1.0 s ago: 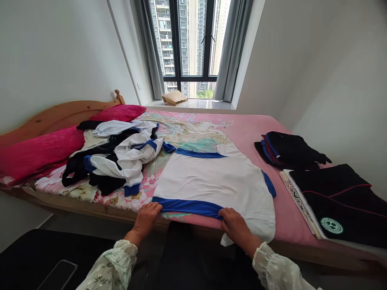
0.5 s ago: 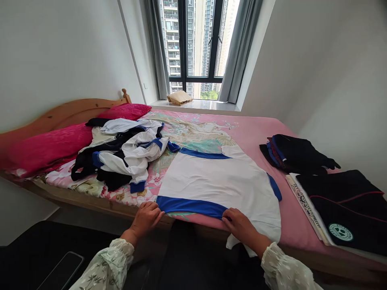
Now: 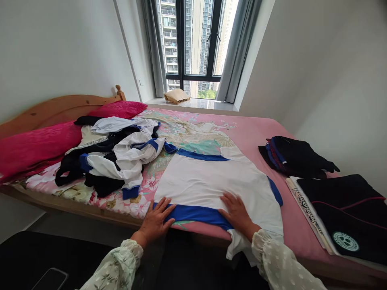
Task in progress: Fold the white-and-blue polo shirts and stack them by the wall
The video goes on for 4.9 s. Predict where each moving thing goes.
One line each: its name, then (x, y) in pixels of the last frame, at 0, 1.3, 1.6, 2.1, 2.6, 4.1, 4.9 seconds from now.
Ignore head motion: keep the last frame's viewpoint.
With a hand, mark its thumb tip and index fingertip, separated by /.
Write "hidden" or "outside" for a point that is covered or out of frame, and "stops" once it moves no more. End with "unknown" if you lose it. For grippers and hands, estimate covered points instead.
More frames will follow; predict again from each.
white-and-blue polo shirt: (216, 185) (212, 183) (214, 185) (216, 181) (209, 182) (213, 178) (214, 178)
left hand: (172, 218)/(176, 205) (183, 215)/(185, 197) (198, 206)/(203, 195) (196, 192)/(200, 182) (197, 167)/(198, 163) (198, 156)/(198, 151) (228, 176)/(231, 170)
right hand: (221, 208)/(219, 200) (226, 205)/(224, 197) (220, 204)/(215, 195) (218, 190)/(213, 181) (216, 170)/(215, 164) (238, 167)/(239, 162) (250, 170)/(257, 167)

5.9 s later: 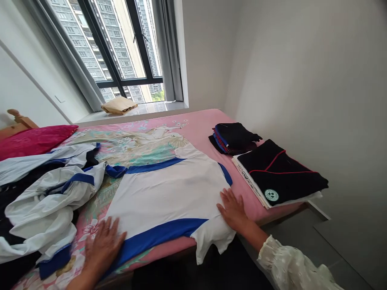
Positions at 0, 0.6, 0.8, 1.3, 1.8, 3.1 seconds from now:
left hand: (122, 232)/(120, 217) (100, 285)/(104, 257) (98, 285)/(104, 260) (199, 268)/(192, 253) (209, 263)/(207, 262) (216, 259)/(219, 258)
right hand: (218, 204)/(219, 192) (251, 229)/(248, 217) (238, 236)/(239, 231) (237, 242)/(235, 241) (235, 239)/(229, 240) (248, 279)/(248, 248)

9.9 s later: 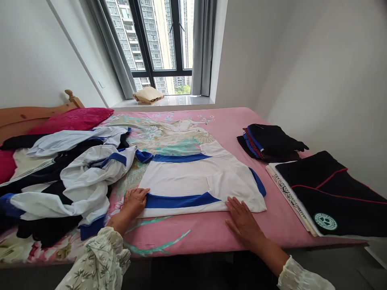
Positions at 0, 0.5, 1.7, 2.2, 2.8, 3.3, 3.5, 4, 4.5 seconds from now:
left hand: (145, 197)/(149, 193) (150, 198)/(154, 195) (173, 204)/(168, 191) (211, 211)/(214, 195) (236, 209)/(238, 196) (234, 200)/(229, 189) (223, 191)/(219, 181) (220, 188)/(216, 176) (196, 180)/(195, 171)
right hand: (228, 219)/(225, 202) (214, 220)/(208, 206) (213, 212)/(217, 194) (240, 213)/(239, 197) (262, 202)/(261, 200) (250, 201)/(242, 195) (232, 190)/(224, 184) (223, 182)/(223, 173) (223, 185)/(222, 176)

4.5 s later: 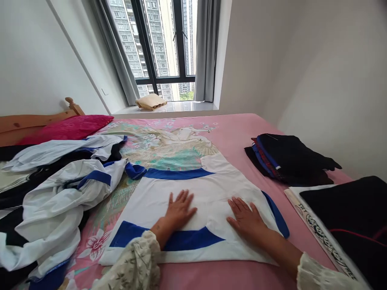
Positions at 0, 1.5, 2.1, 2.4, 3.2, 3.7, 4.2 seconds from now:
white-and-blue polo shirt: (195, 206) (191, 206) (195, 222) (192, 221) (190, 221) (193, 220) (192, 218)
left hand: (195, 208)/(194, 194) (146, 180)/(146, 179) (138, 211)/(142, 208) (137, 212)/(142, 207) (123, 226)/(126, 225) (134, 213)/(141, 212) (185, 230)/(191, 217)
right hand: (230, 216)/(229, 202) (232, 157)/(233, 157) (246, 218)/(235, 211) (251, 220)/(240, 217) (246, 225)/(239, 218) (246, 224)/(239, 218) (247, 219)/(239, 216)

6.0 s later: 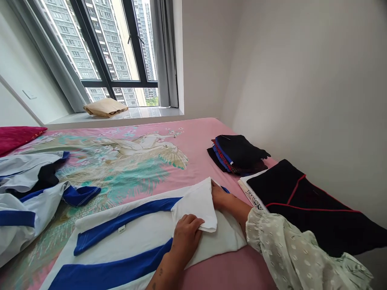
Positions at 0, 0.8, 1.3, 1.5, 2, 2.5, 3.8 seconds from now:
white-and-blue polo shirt: (154, 234) (153, 235) (150, 233) (152, 234) (153, 235) (156, 240) outside
left hand: (196, 229)/(205, 223) (199, 229)/(206, 226) (175, 209)/(178, 200) (167, 210)/(164, 199) (186, 235)/(185, 211) (162, 236)/(162, 217) outside

